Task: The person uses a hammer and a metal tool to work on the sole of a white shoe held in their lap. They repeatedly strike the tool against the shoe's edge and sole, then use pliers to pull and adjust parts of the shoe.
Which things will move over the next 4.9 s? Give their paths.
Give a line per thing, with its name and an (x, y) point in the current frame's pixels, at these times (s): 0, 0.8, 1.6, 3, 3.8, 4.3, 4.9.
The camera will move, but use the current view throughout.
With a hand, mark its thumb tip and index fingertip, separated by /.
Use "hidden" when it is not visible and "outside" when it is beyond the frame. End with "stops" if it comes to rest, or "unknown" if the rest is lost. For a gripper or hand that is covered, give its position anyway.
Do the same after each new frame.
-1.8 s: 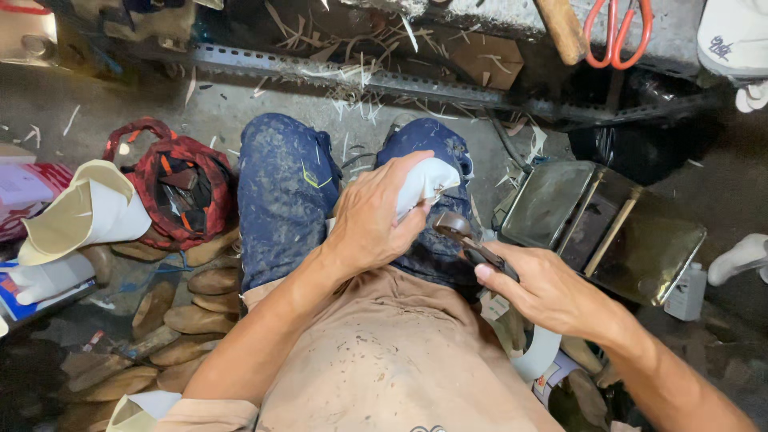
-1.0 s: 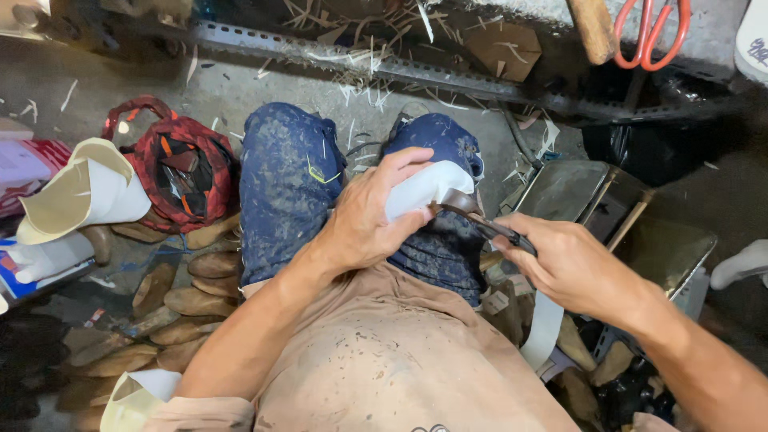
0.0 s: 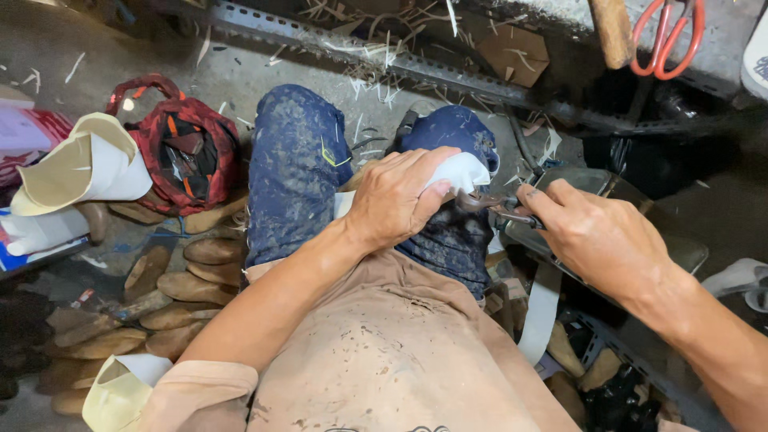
white shoe on wooden last: (446, 175) (452, 187) (446, 180) (441, 200) (449, 210) (407, 210) (386, 206)
black-handled metal pincers: (506, 211) (509, 218) (509, 208) (486, 251) (485, 263) (454, 294) (454, 294)
wooden-handled hammer: (611, 29) (611, 29) (611, 29) (611, 29) (611, 29) (611, 29) (595, 140)
left hand: (445, 183)/(455, 151) (455, 195)/(466, 166) (448, 192)/(462, 162) (456, 212)/(468, 183) (460, 224)/(474, 194) (482, 216)/(477, 193) (475, 204)/(453, 135)
right hand: (540, 221)/(525, 195) (531, 238)/(502, 202) (528, 227)/(513, 217) (501, 268)/(500, 247) (489, 279)/(499, 285) (533, 202)/(514, 194) (562, 163)/(561, 190)

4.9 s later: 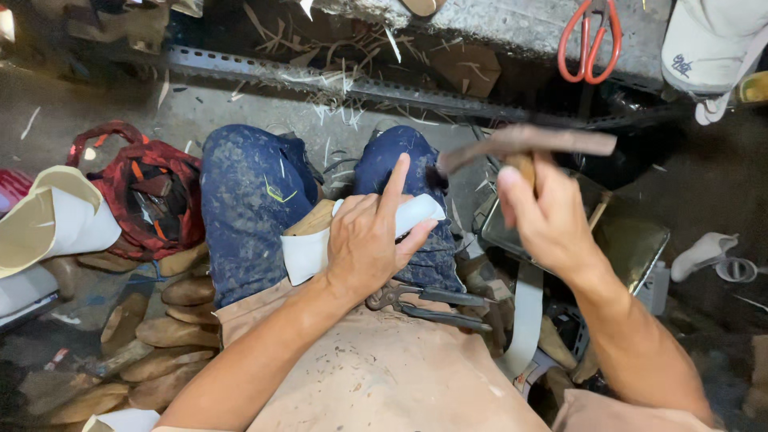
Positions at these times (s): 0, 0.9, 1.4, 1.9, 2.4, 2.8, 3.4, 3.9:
white shoe on wooden last: (348, 233) (352, 235) (394, 195) (383, 195) (379, 195) (377, 198) (380, 203) (371, 220)
wooden-handled hammer: (521, 158) (550, 215) (553, 220) (394, 234) (384, 207) (395, 202) (366, 204) (380, 214)
left hand: (433, 221)/(402, 159) (436, 224)/(408, 154) (421, 198)/(371, 125) (400, 181)/(347, 128) (396, 178)/(342, 130) (386, 176)/(340, 128) (387, 177)/(341, 129) (383, 179)/(343, 123)
right hand: (507, 175)/(510, 200) (482, 208)/(498, 226) (550, 204)/(528, 170) (442, 219)/(460, 230) (435, 191)/(444, 196) (423, 198)/(429, 200) (424, 184)/(421, 196) (426, 205)/(428, 214)

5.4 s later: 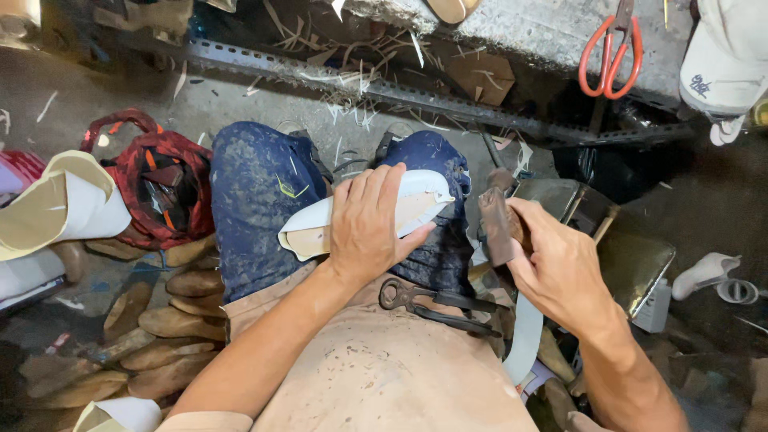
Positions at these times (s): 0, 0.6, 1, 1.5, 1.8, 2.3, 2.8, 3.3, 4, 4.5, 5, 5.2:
white shoe on wooden last: (366, 214) (355, 221) (361, 218) (360, 217) (365, 220) (376, 236) (378, 236) (373, 236) (414, 258) (391, 220) (376, 208) (374, 208)
wooden-handled hammer: (504, 223) (460, 220) (492, 217) (483, 220) (551, 234) (552, 290) (518, 272) (510, 267) (561, 251) (543, 249) (510, 230) (510, 216)
left hand: (433, 221)/(402, 165) (433, 224)/(401, 168) (435, 229)/(403, 171) (435, 224)/(399, 170) (438, 230)/(418, 184) (451, 249)/(428, 220) (448, 251)/(430, 221) (445, 248)/(426, 221) (436, 299)/(431, 240) (376, 259)/(368, 242) (383, 242)/(366, 226) (382, 244)/(368, 224)
right hand: (509, 234)/(505, 207) (439, 218)/(451, 210) (466, 201)/(473, 186) (463, 213)/(470, 213) (525, 232)/(529, 219) (525, 281)/(512, 278) (516, 275)/(521, 261) (519, 260)/(513, 271) (552, 246)/(530, 254) (526, 246)/(513, 255) (483, 226)/(490, 214) (491, 213)/(483, 243)

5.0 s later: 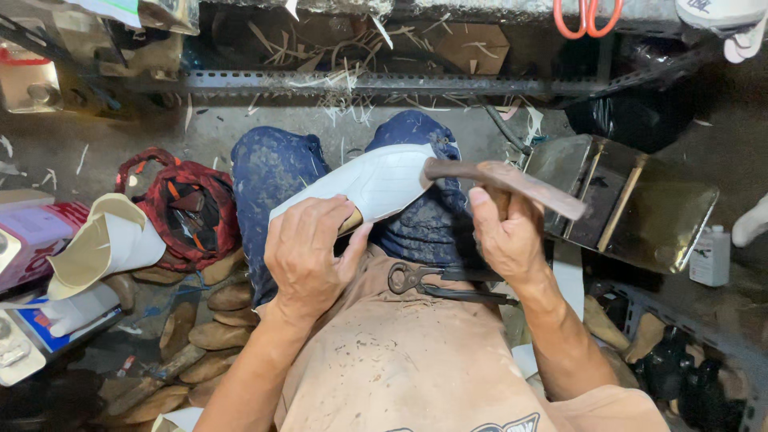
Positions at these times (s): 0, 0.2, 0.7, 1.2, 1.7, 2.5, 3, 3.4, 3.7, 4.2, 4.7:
white shoe on wooden last: (358, 190) (355, 190) (354, 198) (352, 206) (352, 198) (355, 195) (362, 205) (365, 209) (363, 208) (362, 212) (309, 203)
black-handled metal pincers: (444, 284) (444, 284) (444, 284) (444, 284) (444, 284) (444, 284) (444, 284) (444, 284) (444, 284) (442, 288) (436, 269)
wooden-handled hammer: (502, 192) (496, 177) (561, 52) outside outside stops
left hand: (371, 223)/(352, 209) (369, 223)/(354, 207) (380, 287)/(364, 272) (322, 228)/(331, 187) (302, 182)/(355, 159) (303, 180)/(360, 159) (307, 183)/(369, 158) (313, 187)/(377, 162) (315, 187)/(376, 161) (334, 189)/(272, 136) (318, 207)/(292, 146)
right hand: (474, 193)/(480, 180) (481, 179)/(478, 210) (545, 54)/(523, 41) outside (436, 103)/(429, 101) (445, 97)/(437, 98) (447, 98)/(439, 98) (448, 95)/(440, 97) (459, 97)/(443, 92) (465, 284)/(460, 274) (428, 284)/(418, 290)

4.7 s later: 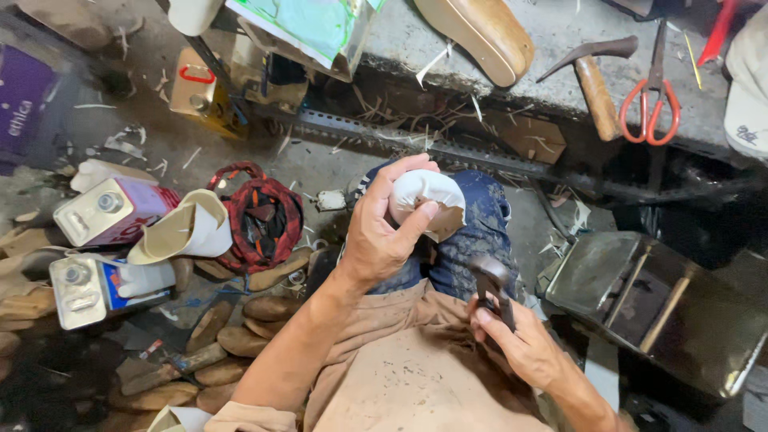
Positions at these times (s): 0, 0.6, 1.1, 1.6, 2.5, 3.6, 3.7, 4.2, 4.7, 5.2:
white shoe on wooden last: (426, 202) (468, 214) (452, 215) (451, 219) (432, 187) (431, 174) (432, 173) (445, 177) (504, 217) (447, 197)
black-handled metal pincers: (494, 298) (496, 316) (471, 311) (472, 320) (548, 151) (478, 201) (481, 202) (505, 200) (572, 269) (556, 311)
left hand: (431, 206)/(425, 159) (453, 235)/(471, 200) (426, 234)/(447, 202) (427, 241)/(452, 208) (419, 177)/(424, 140) (403, 168)/(419, 152) (408, 169)/(423, 150) (429, 182)/(438, 160) (509, 246)/(520, 209) (447, 218)/(437, 163)
right hand: (483, 312)/(470, 318) (492, 337)/(435, 335) (460, 323)/(418, 314) (473, 342)/(420, 331) (533, 171)/(537, 143) (467, 222)/(465, 241) (477, 223)/(486, 248) (504, 222)/(503, 245) (642, 289)/(630, 299) (581, 307)/(508, 308)

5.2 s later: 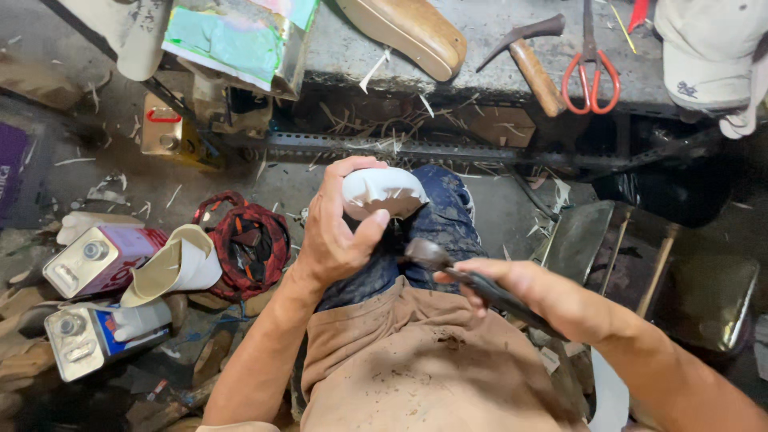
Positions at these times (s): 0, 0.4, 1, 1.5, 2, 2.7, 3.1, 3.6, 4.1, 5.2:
white shoe on wooden last: (384, 193) (393, 192) (400, 193) (412, 202) (394, 170) (399, 184) (398, 193) (386, 174) (400, 172) (397, 171)
black-handled metal pincers: (480, 283) (455, 277) (446, 255) (461, 261) (442, 226) (464, 231) (463, 251) (436, 261) (442, 255) (427, 236)
left hand: (387, 213)/(371, 164) (386, 221)/(392, 170) (401, 219)/(401, 178) (396, 240)/(419, 190) (400, 193)/(401, 166) (390, 200)/(406, 175) (397, 207)/(416, 182) (374, 194)/(381, 147) (383, 198)/(399, 156) (391, 196)/(392, 171)
right hand: (510, 277)/(453, 289) (453, 293)/(431, 292) (458, 271)/(427, 263) (479, 292)/(461, 252) (441, 235)/(428, 214) (519, 238)/(476, 208) (485, 265)/(473, 233) (458, 288)/(436, 239) (444, 263)/(401, 263) (423, 248)/(425, 254)

